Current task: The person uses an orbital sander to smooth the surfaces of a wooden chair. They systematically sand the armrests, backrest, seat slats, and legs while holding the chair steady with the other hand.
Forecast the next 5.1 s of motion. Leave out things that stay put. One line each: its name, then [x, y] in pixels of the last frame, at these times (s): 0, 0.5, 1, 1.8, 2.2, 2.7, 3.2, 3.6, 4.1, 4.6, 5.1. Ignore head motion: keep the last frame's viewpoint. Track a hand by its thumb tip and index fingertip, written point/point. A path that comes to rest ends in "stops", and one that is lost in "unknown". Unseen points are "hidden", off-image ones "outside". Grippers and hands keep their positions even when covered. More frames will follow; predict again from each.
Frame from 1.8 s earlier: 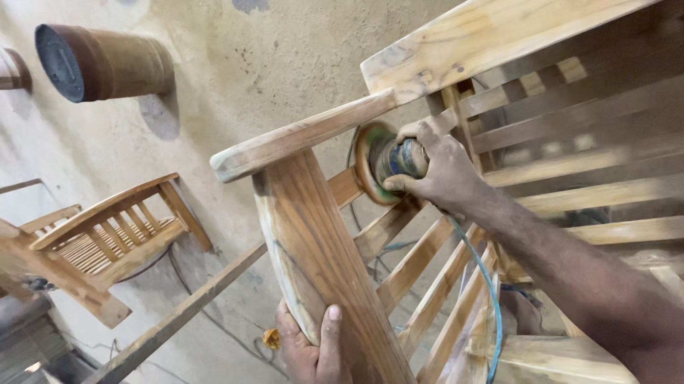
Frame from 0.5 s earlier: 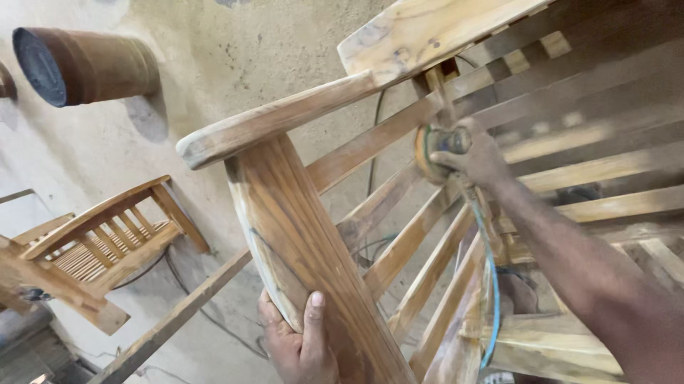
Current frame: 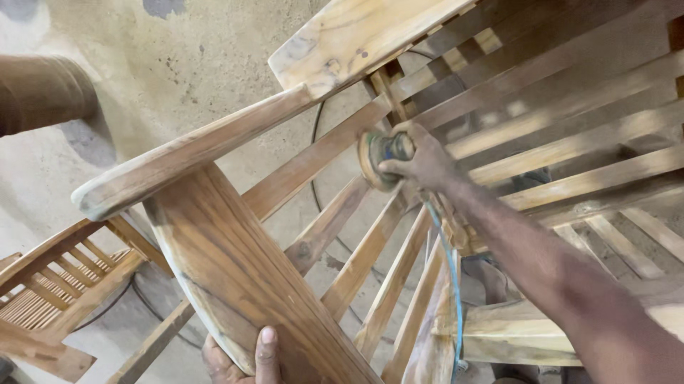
orbital sander with blue air hose: [385, 156] [412, 147] [420, 181] [370, 260] [424, 181] [427, 238] [390, 306] [444, 218] [448, 263] [414, 350] [443, 267]
pale wooden slatted armchair: [406, 197] [409, 198] [405, 200] [422, 204] [408, 210] [418, 225] [419, 236] [419, 212] [417, 225] [413, 259] [401, 239]
left hand: [264, 333]/[222, 316] [270, 332]/[221, 320] [268, 325]/[227, 306] [265, 318]/[231, 296] [265, 324]/[230, 299] [266, 321]/[234, 302] [266, 319]/[236, 297] [266, 326]/[231, 306] [265, 329]/[232, 307] [269, 319]/[237, 302] [269, 327]/[237, 305]
right hand: [383, 170]/[396, 138] [404, 155]/[413, 127] [413, 193]/[424, 163] [370, 287]/[377, 245] [418, 189]/[439, 165] [416, 243]/[436, 221] [383, 329]/[404, 290] [433, 211]/[449, 199] [437, 247]/[442, 244] [405, 351]/[434, 331] [436, 255]/[455, 253]

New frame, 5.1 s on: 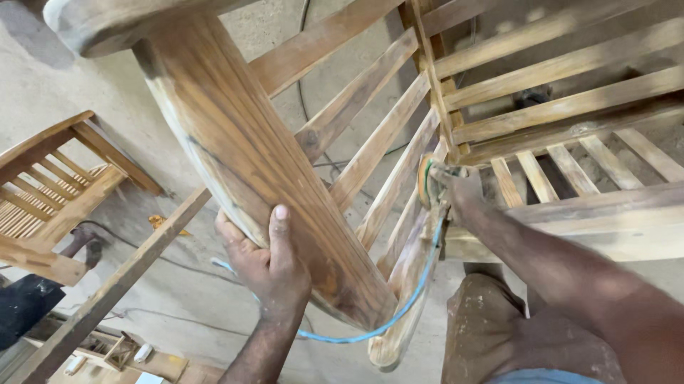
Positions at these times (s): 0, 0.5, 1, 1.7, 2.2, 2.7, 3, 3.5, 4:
orbital sander with blue air hose: [436, 180] [438, 175] [396, 230] [658, 359] outside outside outside outside outside
pale wooden slatted armchair: [417, 128] [437, 113] [460, 141] [498, 166] [490, 247] [518, 272] [525, 304] outside outside
left hand: [278, 211]/[241, 193] [277, 209]/[243, 194] [270, 187]/[248, 178] [323, 237]/[349, 216] [369, 326]/[386, 297] [443, 323]/[464, 307] [421, 319]/[446, 327] outside outside
right hand: [432, 168]/[450, 168] [430, 160]/[431, 161] [393, 237]/[414, 212] [652, 380]/outside outside outside outside outside outside

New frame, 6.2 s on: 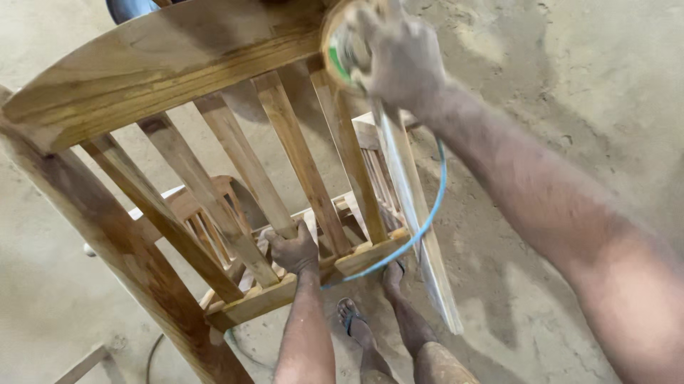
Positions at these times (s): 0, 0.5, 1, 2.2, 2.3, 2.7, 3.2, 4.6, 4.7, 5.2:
orbital sander with blue air hose: [353, 45] [462, 333] [362, 42] [369, 7] [369, 4] [405, 73] [412, 118] [430, 267] [438, 290] [459, 302]
pale wooden slatted armchair: [273, 192] [272, 206] [302, 141] [271, 189] [269, 189] [264, 192] [273, 192] [261, 191] [266, 191] [277, 212]
left hand: [298, 216]/[277, 228] [301, 217]/[278, 225] [334, 179]/[310, 190] [303, 224]/[280, 231] [303, 223]/[281, 230] [301, 224]/[278, 233] [301, 223]/[275, 233] [297, 227]/[266, 235] [298, 227]/[268, 234] [295, 229]/[262, 238]
right hand: [354, 89]/[369, 43] [446, 342]/[456, 319] [354, 66]/[372, 11] unknown

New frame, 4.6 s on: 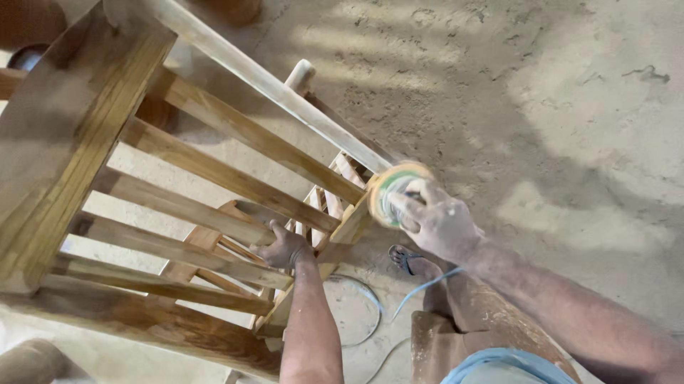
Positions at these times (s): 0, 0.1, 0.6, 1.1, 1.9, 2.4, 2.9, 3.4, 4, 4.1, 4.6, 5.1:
orbital sander with blue air hose: [400, 196] [422, 214] [470, 206] [471, 258] outside outside [175, 36] [210, 62] [261, 65] [251, 66] [281, 101] [309, 111]
pale wooden slatted armchair: [219, 208] [223, 206] [248, 217] [259, 214] [244, 209] [255, 215] [260, 223] [258, 225] [265, 232] stops
left hand: [273, 221]/[251, 242] [273, 221]/[252, 241] [273, 223]/[252, 246] [273, 224]/[249, 244] [279, 212]/[273, 233] [278, 211]/[275, 232] [279, 213]/[272, 232] [278, 210]/[270, 230] stops
right hand: [403, 222]/[398, 192] [422, 237]/[413, 210] [465, 206]/[456, 188] [468, 285]/[462, 265] [201, 64]/[192, 56] [197, 38]/[178, 30] [203, 72]/[173, 35] [237, 72]/[205, 62] [289, 92]/[255, 76] [281, 99]/[253, 78] [310, 113]/[276, 106] [325, 145]/[319, 145]

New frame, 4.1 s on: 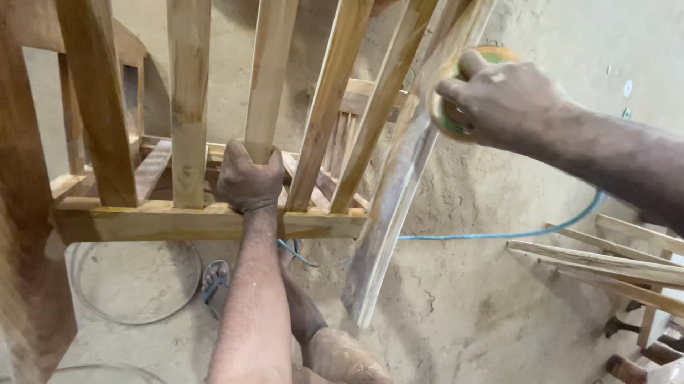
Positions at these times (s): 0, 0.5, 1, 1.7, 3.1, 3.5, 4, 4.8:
orbital sander with blue air hose: [468, 94] [430, 121] [429, 147] [415, 181] [401, 220] [364, 334] [432, 103] [460, 69]
pale wooden slatted armchair: [240, 139] [245, 145] [240, 140] [237, 145] [231, 181] [234, 175] [243, 157] [244, 128]
left hand: [270, 146]/[246, 147] [274, 146]/[247, 146] [277, 146]/[250, 145] [282, 146]/[254, 145] [275, 139]/[247, 136] [272, 141]/[239, 133] [275, 145]/[246, 143] [277, 147]/[251, 147]
right hand: [450, 128]/[449, 94] [429, 149]/[423, 119] [406, 173]/[388, 163] [394, 198]/[376, 183] [401, 242]/[389, 224] [371, 368]/[329, 349] [420, 129]/[418, 111] [437, 90]/[442, 69]

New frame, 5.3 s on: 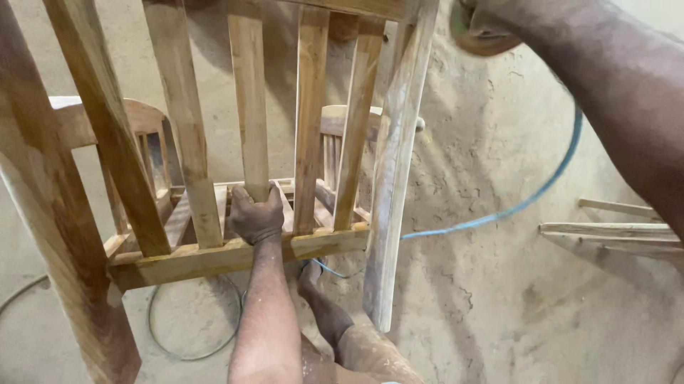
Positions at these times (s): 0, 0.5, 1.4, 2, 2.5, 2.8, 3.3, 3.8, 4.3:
orbital sander with blue air hose: [481, 26] [438, 30] [430, 364] [427, 381] [409, 347] [380, 339] [387, 253] [371, 310] [409, 117]
pale wooden slatted armchair: [246, 171] [241, 168] [243, 160] [243, 158] [284, 163] [318, 155] [305, 140] [266, 131] [252, 124]
left hand: [271, 181]/[250, 191] [269, 183]/[247, 191] [401, 187]/[415, 164] [387, 262]/[374, 236] [381, 241]/[361, 207] [369, 181]/[343, 143] [351, 161]/[327, 153] [355, 191]/[353, 168] [278, 143]/[253, 112]
right hand: [459, 46]/[467, 18] [443, 62]/[447, 27] outside/[435, 354] outside/[439, 367] [410, 362]/[419, 331] [383, 349]/[387, 322] [385, 268]/[395, 241] [360, 332]/[377, 303] [406, 125]/[426, 98]

